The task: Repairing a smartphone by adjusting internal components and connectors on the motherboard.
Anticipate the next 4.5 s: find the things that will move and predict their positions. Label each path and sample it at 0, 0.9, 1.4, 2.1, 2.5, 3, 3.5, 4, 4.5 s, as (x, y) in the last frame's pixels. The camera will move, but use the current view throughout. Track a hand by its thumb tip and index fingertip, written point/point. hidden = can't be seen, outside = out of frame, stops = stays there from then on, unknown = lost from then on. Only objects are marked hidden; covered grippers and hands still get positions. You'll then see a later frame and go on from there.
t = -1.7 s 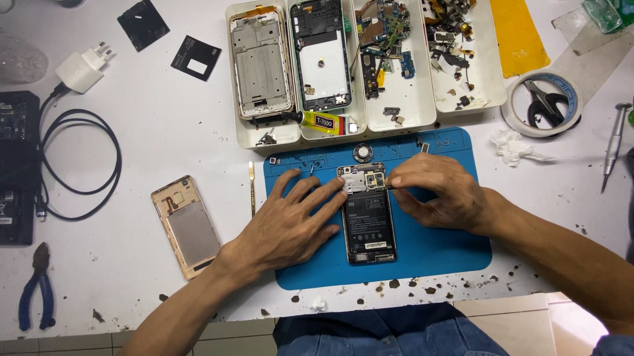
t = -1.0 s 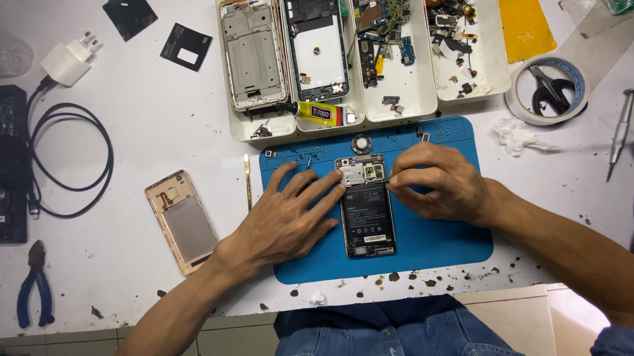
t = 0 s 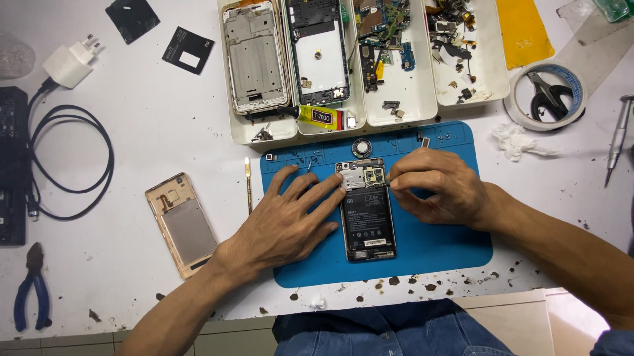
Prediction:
left hand: (336, 223)/(346, 192) (337, 223)/(347, 192) (337, 224)/(346, 192) (336, 223)/(346, 192) (337, 223)/(347, 191) (336, 224)/(347, 192) (336, 223)/(346, 192) (300, 193)/(284, 191) (305, 202)/(291, 205)

